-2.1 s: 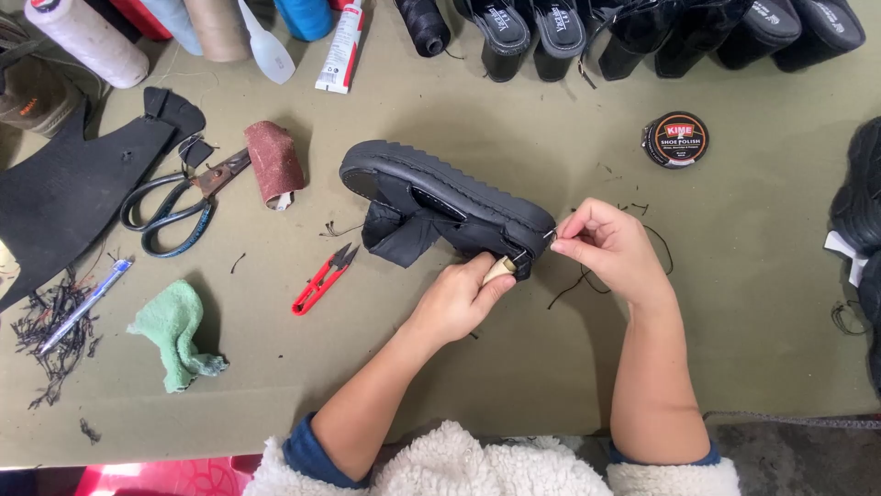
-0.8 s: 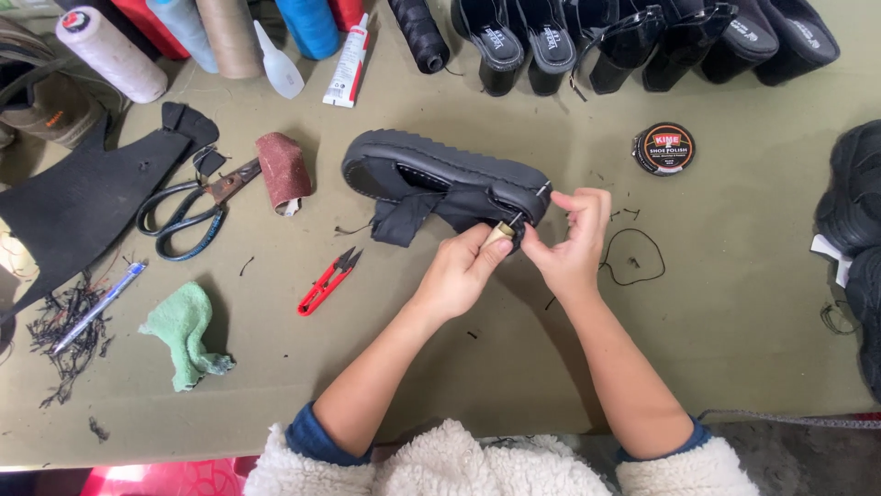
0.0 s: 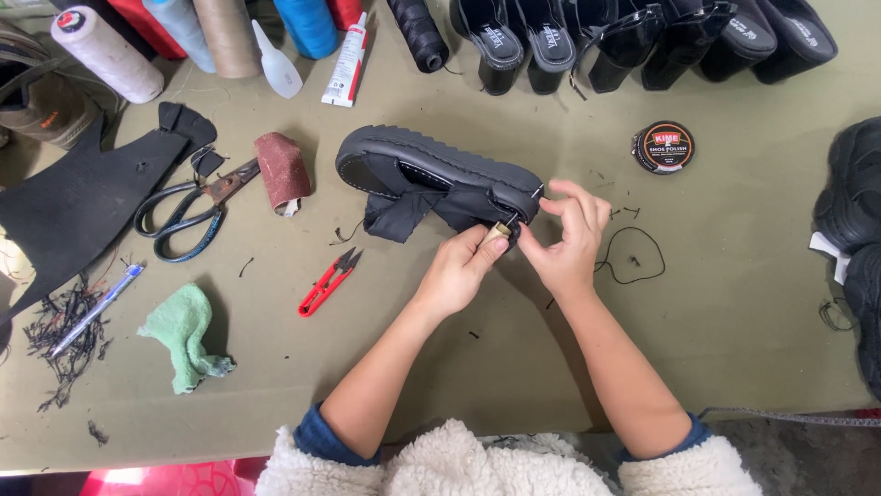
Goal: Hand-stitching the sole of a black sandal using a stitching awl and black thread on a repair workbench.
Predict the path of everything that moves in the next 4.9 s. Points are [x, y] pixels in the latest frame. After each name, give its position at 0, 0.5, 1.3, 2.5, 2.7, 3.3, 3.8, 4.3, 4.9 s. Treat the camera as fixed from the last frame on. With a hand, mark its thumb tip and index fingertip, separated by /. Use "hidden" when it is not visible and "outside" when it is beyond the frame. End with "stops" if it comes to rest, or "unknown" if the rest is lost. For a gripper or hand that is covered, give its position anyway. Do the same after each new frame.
black sandal with stitched sole: [440, 180] [421, 190] [419, 191] [426, 189] [426, 189] [453, 166] stops
wooden-handled stitching awl: [498, 231] [488, 237] [479, 248] [475, 258] [474, 257] [458, 260] stops
left hand: [501, 241]/[491, 266] [491, 245]/[483, 267] [485, 260]/[466, 272] [479, 268]/[466, 284] [477, 267]/[464, 283] [459, 275]/[454, 293] [460, 266]/[455, 292] [456, 269]/[453, 288] [453, 268]/[454, 288]
right hand: [521, 218]/[543, 208] [510, 222]/[527, 209] [504, 227]/[524, 212] [505, 228]/[534, 164] [506, 224]/[558, 141] [519, 207]/[598, 145] [514, 213]/[536, 163] stops

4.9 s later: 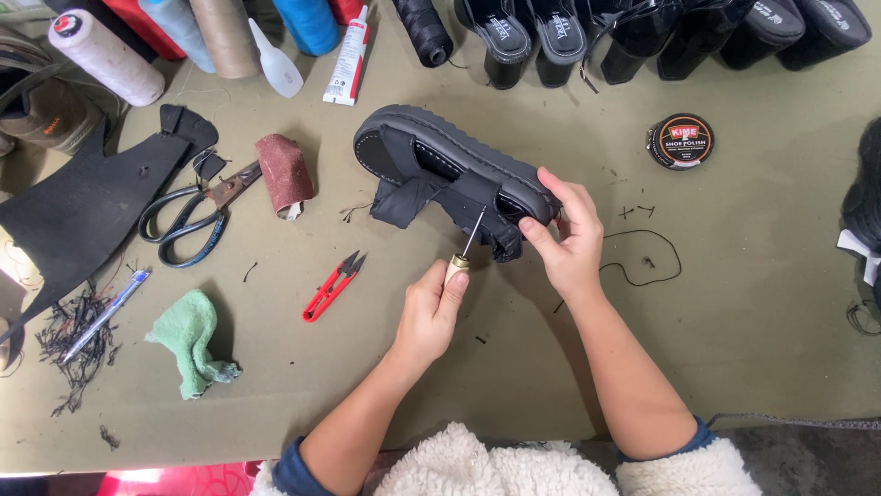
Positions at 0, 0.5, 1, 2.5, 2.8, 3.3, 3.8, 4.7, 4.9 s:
wooden-handled stitching awl: [458, 263] [462, 264] [468, 268] [468, 275] [494, 275] [475, 189] [437, 190] [428, 183] [443, 176]
long black stitching thread: [641, 258] [641, 258] [641, 258] [646, 264] [654, 267] [630, 265] [622, 262] [609, 266] [612, 269]
left hand: [457, 276]/[458, 295] [462, 276]/[460, 290] [472, 283]/[460, 291] [486, 298]/[481, 295] [512, 299]/[504, 298] [491, 214]/[493, 214] [455, 210]/[463, 215] [447, 199]/[453, 204] [460, 198]/[462, 202]
right hand: [521, 217]/[543, 172] [520, 220]/[534, 181] [524, 214]/[538, 180] [523, 219]/[540, 189] [538, 212]/[538, 206] [538, 223]/[518, 218] [517, 234]/[502, 226] [524, 282]/[536, 295] [557, 282]/[566, 310]

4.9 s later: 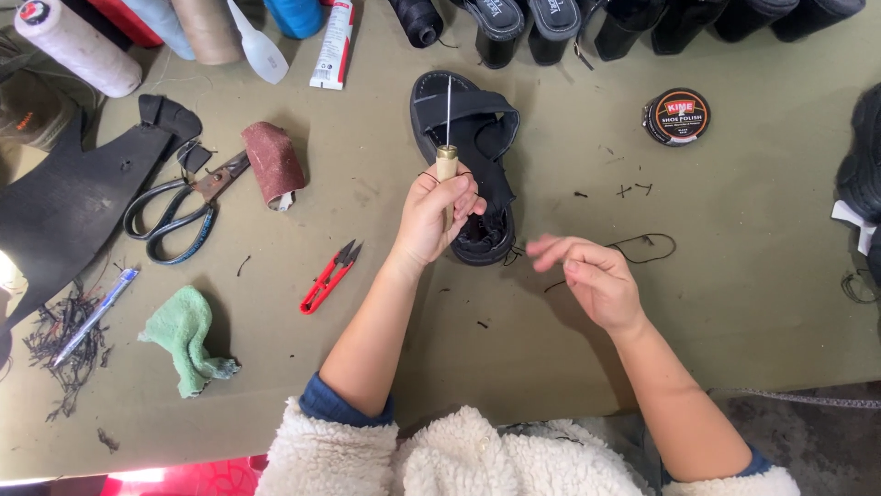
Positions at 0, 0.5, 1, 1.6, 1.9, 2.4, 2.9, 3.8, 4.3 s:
wooden-handled stitching awl: [447, 158] [475, 185] [473, 182] [472, 182] [475, 184] [481, 169] [480, 160] [484, 159] [491, 166]
long black stitching thread: [619, 248] [623, 250] [617, 249] [617, 247] [615, 247] [612, 254] [594, 266] [610, 249] [608, 246]
left hand: [466, 180]/[467, 185] [492, 218]/[500, 217] [493, 215]/[504, 213] [492, 214]/[503, 214] [495, 216]/[509, 208] [495, 192]/[501, 188] [495, 179]/[501, 178] [500, 183]/[503, 186] [499, 187]/[495, 188]
right hand: [567, 262]/[576, 290] [553, 271]/[552, 277] [505, 226]/[507, 221] [512, 217]/[517, 224] [510, 216]/[515, 221] [545, 289]/[547, 301] [552, 313]/[561, 333] [512, 259]/[523, 257] [518, 255]/[531, 270]

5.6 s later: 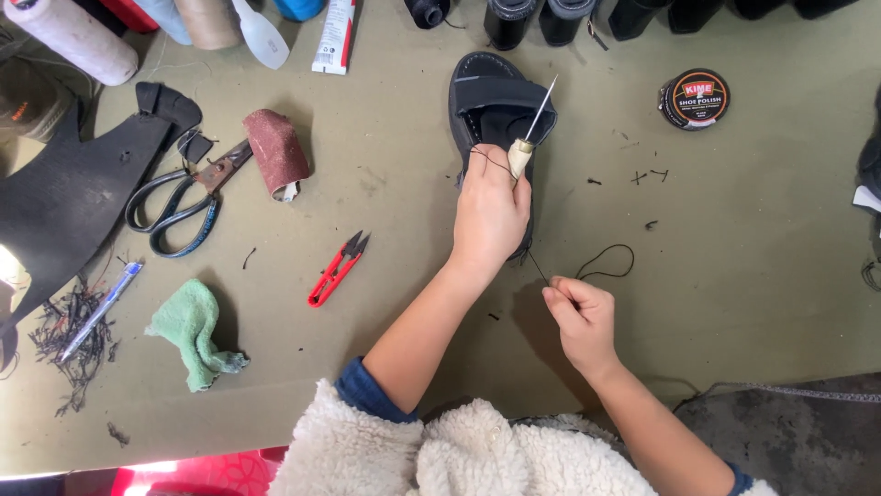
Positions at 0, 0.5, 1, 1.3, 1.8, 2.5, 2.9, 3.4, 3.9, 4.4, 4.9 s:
black sandal with stitched sole: [498, 145] [502, 149] [510, 153] [511, 154] [515, 152] [518, 154] [518, 158] [518, 153] [525, 140] [518, 139] [517, 139]
wooden-handled stitching awl: [520, 152] [528, 157] [533, 160] [534, 159] [538, 158] [504, 143] [509, 152] [472, 214] [526, 159] [480, 132] [468, 129]
long black stitching thread: [592, 267] [582, 276] [583, 282] [582, 283] [582, 281] [586, 297] [614, 298] [623, 291] [636, 280] [625, 274] [625, 274]
left hand: [512, 174]/[506, 166] [518, 181]/[512, 164] [522, 183]/[514, 165] [524, 184]/[516, 164] [528, 183]/[524, 171] [508, 169]/[514, 159] [508, 179]/[526, 162] [450, 228]/[453, 228] [534, 192]/[533, 187] [503, 156]/[497, 163] [492, 151]/[480, 161]
right hand: [546, 287]/[572, 320] [553, 305]/[576, 342] [562, 314]/[581, 352] [562, 318]/[583, 357] [569, 327]/[602, 358] [625, 351]/[629, 371] [731, 271]/[734, 266] [512, 181]/[518, 159] [515, 171]/[502, 156] [510, 175]/[499, 140] [511, 175]/[500, 140]

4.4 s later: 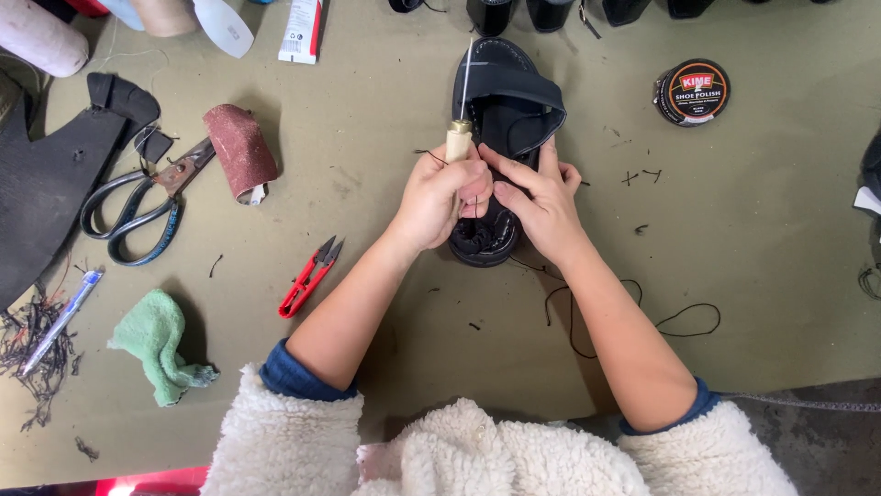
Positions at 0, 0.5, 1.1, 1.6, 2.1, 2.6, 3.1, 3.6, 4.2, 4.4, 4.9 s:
black sandal with stitched sole: [498, 149] [498, 150] [495, 157] [500, 150] [491, 152] [486, 148] [489, 147] [487, 151] [489, 147] [488, 149] [466, 161]
wooden-handled stitching awl: [458, 138] [444, 135] [410, 254] [494, 203] [503, 225] [474, 198] [488, 206] [496, 197] [490, 189] [481, 190] [399, 234]
long black stitching thread: [613, 296] [613, 299] [652, 316] [677, 307] [674, 299] [646, 276] [649, 285] [647, 302] [656, 298] [661, 304] [621, 279]
left hand: [483, 164]/[478, 172] [471, 160]/[457, 171] [395, 271]/[377, 279] [491, 228]/[481, 223] [514, 262]/[510, 269] [502, 220]/[488, 240] [507, 225]/[490, 244] [506, 217]/[496, 237] [506, 209]/[499, 234] [503, 208]/[495, 235] [398, 232]/[378, 248]
right hand: [491, 186]/[480, 146] [492, 186]/[481, 146] [492, 193]/[492, 142] [488, 202]/[492, 140] [481, 192]/[483, 137] [481, 190]/[482, 137] [546, 188]/[547, 183] [529, 265]/[518, 261] [540, 272]/[524, 278] [540, 272]/[521, 274] [677, 278]/[664, 278]

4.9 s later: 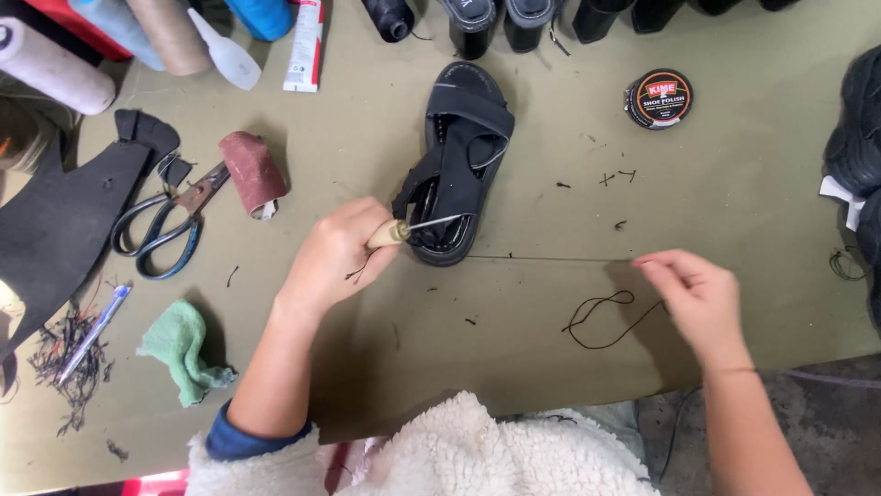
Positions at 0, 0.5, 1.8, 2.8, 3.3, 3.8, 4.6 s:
black sandal with stitched sole: [458, 165] [458, 165] [410, 201] [421, 190] [420, 193] [436, 182] [427, 178]
wooden-handled stitching awl: [392, 233] [167, 438] [429, 210] [406, 184] stops
long black stitching thread: [585, 260] [575, 250] [691, 244] [691, 244] [691, 244] [761, 228] [685, 213]
left hand: [392, 231]/[374, 245] [216, 431]/[224, 443] [459, 207]/[454, 211] [434, 188]/[436, 191] [438, 183]/[443, 190] [444, 187]/[443, 189] [448, 180]/[449, 179]
right hand: [650, 265]/[639, 266] [825, 215]/[810, 212] [488, 226]/[454, 185] [535, 265]/[519, 235] [638, 188]/[682, 157] [533, 294]/[532, 244] [488, 211]/[508, 165]

